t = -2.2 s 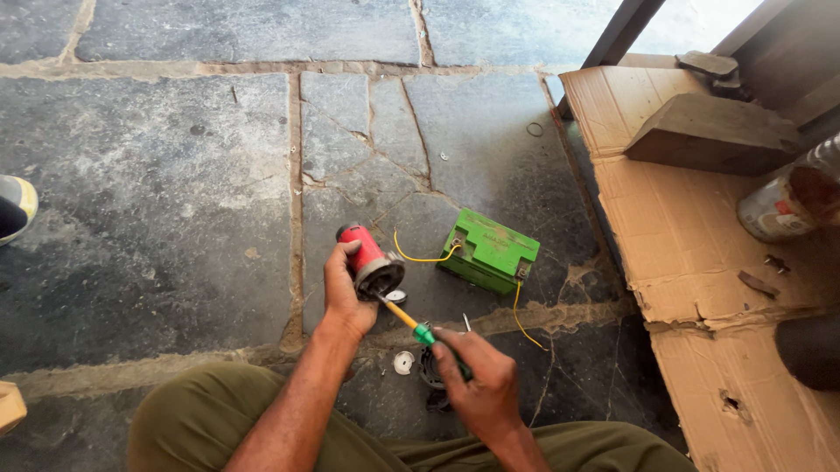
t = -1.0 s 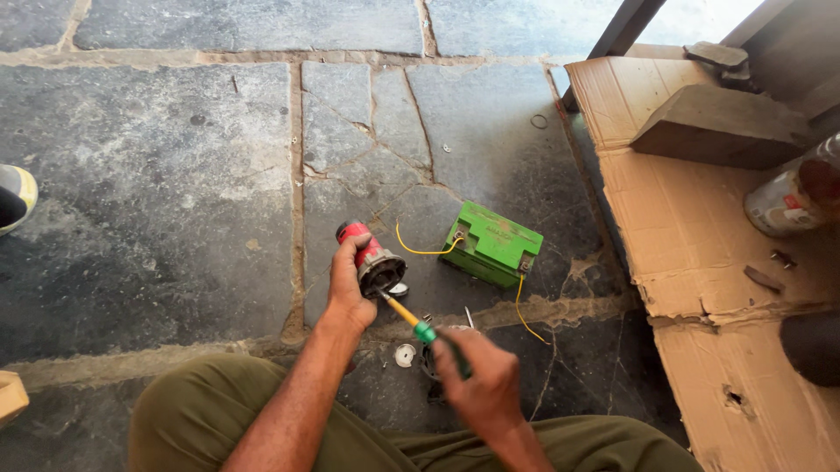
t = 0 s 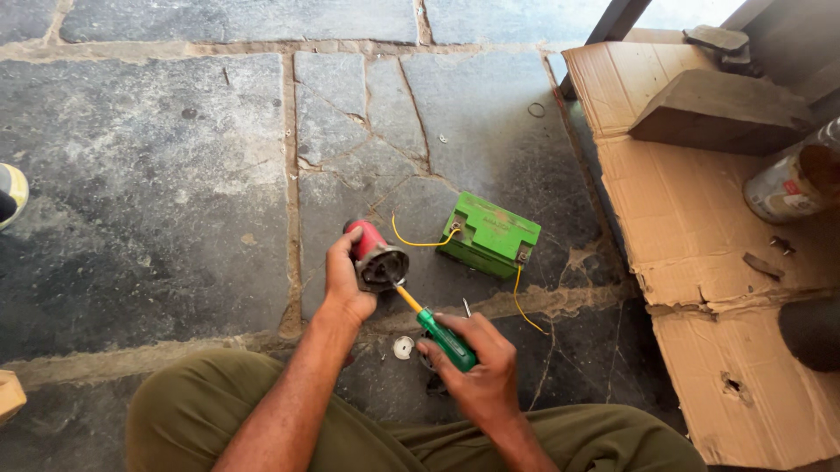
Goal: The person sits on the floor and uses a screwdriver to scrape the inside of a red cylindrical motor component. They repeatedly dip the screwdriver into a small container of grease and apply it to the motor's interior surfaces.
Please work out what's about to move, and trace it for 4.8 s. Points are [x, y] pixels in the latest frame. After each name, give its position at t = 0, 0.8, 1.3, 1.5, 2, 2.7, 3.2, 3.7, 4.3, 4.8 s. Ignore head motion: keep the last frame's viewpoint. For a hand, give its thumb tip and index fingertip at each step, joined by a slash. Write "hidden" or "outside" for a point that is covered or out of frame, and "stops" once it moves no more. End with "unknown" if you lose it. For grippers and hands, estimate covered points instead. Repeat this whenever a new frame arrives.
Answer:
green-handled screwdriver: [428, 320] [459, 304] [430, 322] [428, 321] [441, 313] [446, 306] [439, 311] [429, 320] stops
left hand: [357, 229]/[371, 235] [368, 230]/[372, 236] [370, 234]/[378, 240] [371, 236]/[380, 240] [372, 231]/[378, 240] [370, 234]/[380, 242] [372, 235]/[380, 244] [365, 236]/[371, 246] [369, 236]/[372, 241] [373, 237]/[379, 245]
right hand: [426, 342]/[442, 314] [492, 304]/[464, 301] [437, 332]/[442, 308] [436, 331]/[442, 308] [448, 325]/[446, 308] [452, 325]/[452, 308] [438, 335]/[445, 313] [428, 348]/[439, 321] [431, 341]/[442, 317] [443, 331]/[450, 312]

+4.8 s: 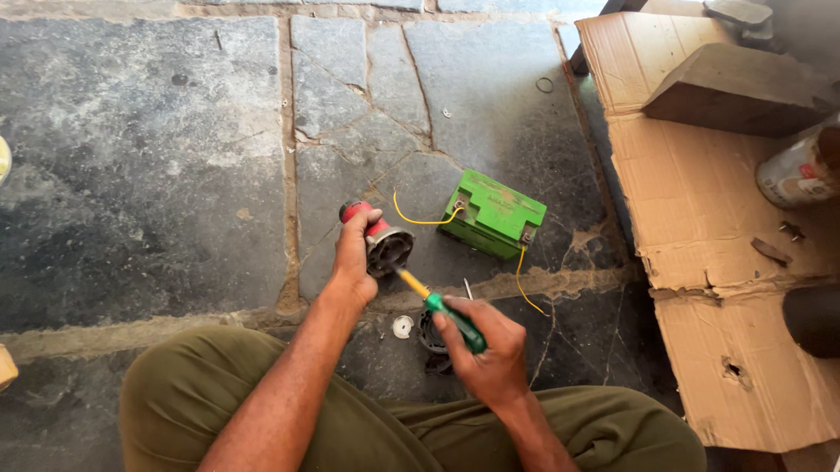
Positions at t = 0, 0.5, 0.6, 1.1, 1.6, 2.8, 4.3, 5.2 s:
red cylindrical motor: [378, 237] [375, 239] [374, 238] [362, 238] [364, 238] [359, 247] [364, 247] [363, 239]
green-handled screwdriver: [434, 302] [438, 303] [455, 287] [553, 257] outside [640, 235] [447, 286] [439, 299]
left hand: [374, 212]/[379, 220] [373, 210]/[374, 218] [370, 209]/[373, 218] [362, 207]/[364, 217] [360, 208]/[363, 216] [348, 213]/[349, 222] [350, 216]/[361, 226] [355, 208]/[363, 221]
right hand: [445, 312]/[454, 293] [456, 308]/[459, 292] [462, 305]/[465, 291] [568, 282]/[594, 273] outside [693, 264]/[693, 256] [458, 293]/[454, 272] [441, 310]/[443, 284]

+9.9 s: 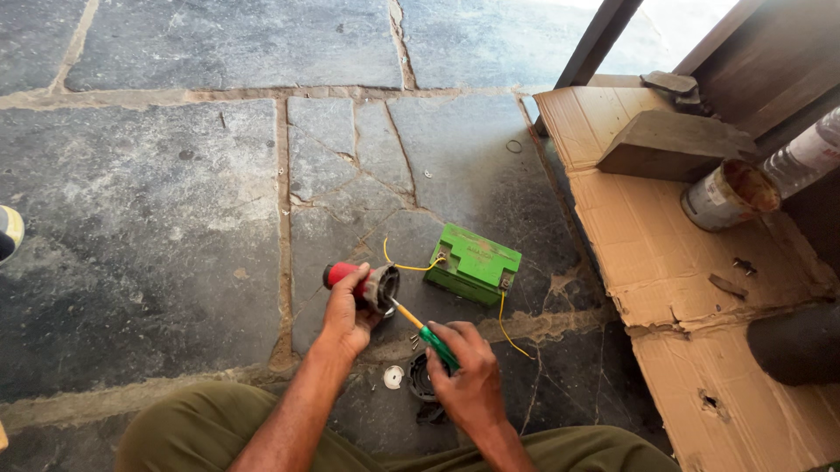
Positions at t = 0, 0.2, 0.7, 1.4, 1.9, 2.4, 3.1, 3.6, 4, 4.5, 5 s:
green-handled screwdriver: [424, 332] [417, 335] [418, 331] [394, 340] [414, 328] [404, 336] [414, 336] [421, 330] [424, 333] [426, 338] [432, 326]
right hand: [431, 352]/[434, 323] [420, 356]/[429, 328] [425, 347]/[427, 330] [406, 366]/[408, 343] [420, 347]/[422, 328] [420, 352]/[418, 332] [433, 343]/[430, 331] [427, 348]/[432, 332] [432, 349]/[440, 334] [435, 357]/[440, 340] [438, 346]/[444, 331]

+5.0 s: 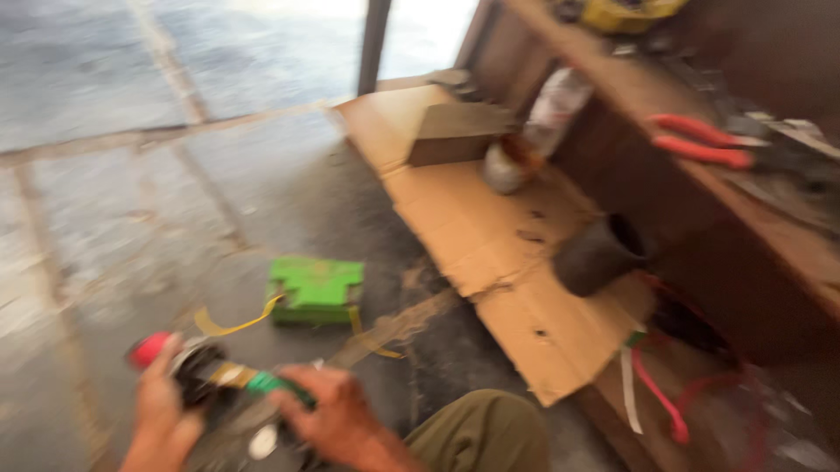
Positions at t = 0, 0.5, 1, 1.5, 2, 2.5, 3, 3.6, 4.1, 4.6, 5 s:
red cylindrical motor: [178, 362] [178, 357] [182, 358] [177, 360] [176, 366] [196, 347] [208, 387] [213, 395] [155, 352] [193, 345] [186, 346]
green-handled screwdriver: [260, 382] [264, 376] [260, 392] [335, 320] [393, 335] stops
grimy oil bottle with black cap: hidden hidden hidden hidden hidden hidden outside [400, 107] [330, 279] [292, 325] [248, 302]
left hand: [175, 338]/[192, 342] [168, 337]/[187, 341] [169, 338]/[187, 342] [160, 337]/[183, 339] [158, 344]/[177, 345] [181, 330]/[202, 330] [205, 348]/[223, 352] [200, 368]/[217, 378] [143, 337]/[163, 337] [193, 318]/[218, 323] [180, 319]/[208, 323]
right hand: [271, 401]/[277, 380] [277, 389]/[280, 372] [278, 390]/[279, 380] [367, 321]/[359, 317] [395, 347]/[404, 341] [441, 125]/[463, 119] outside outside [309, 299]/[344, 256] [289, 354]/[286, 303] [263, 320]/[229, 289]

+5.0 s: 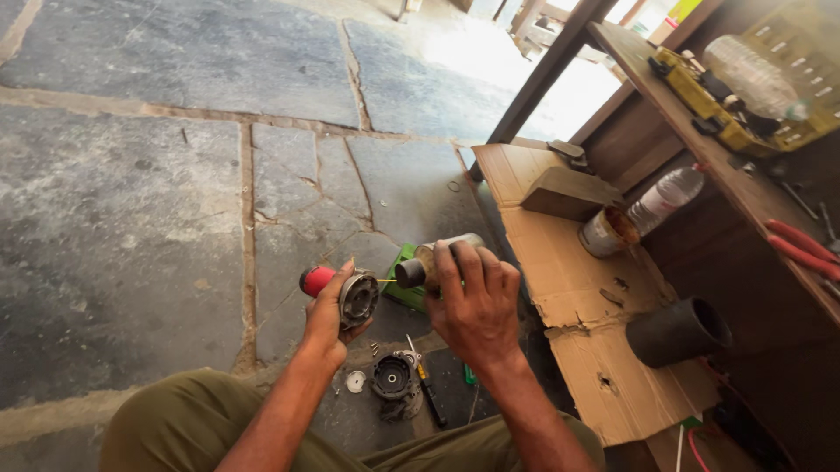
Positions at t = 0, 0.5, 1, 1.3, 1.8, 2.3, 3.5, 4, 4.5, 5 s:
red cylindrical motor: [340, 291] [341, 293] [343, 293] [340, 292] [333, 291] [334, 291] [331, 285] [330, 288] [331, 290] [319, 288]
grimy oil bottle with black cap: [441, 260] [435, 238] [430, 224] [433, 225] [431, 226] [420, 238] [417, 232] [418, 230] [415, 231] [426, 259]
left hand: [347, 268]/[358, 281] [347, 268]/[357, 282] [349, 269]/[360, 283] [348, 268]/[356, 284] [334, 266]/[345, 282] [322, 269]/[340, 284] [331, 261]/[333, 284] [335, 265]/[335, 280] [337, 266]/[337, 280] [326, 266]/[325, 278]
right hand: [438, 280]/[441, 242] [432, 261]/[426, 230] [425, 239]/[418, 219] [427, 240]/[420, 219] [427, 240]/[420, 222] [412, 256]/[410, 229] [411, 244]/[405, 225] [410, 243]/[404, 225] [406, 244]/[402, 228] [411, 278]/[443, 248]

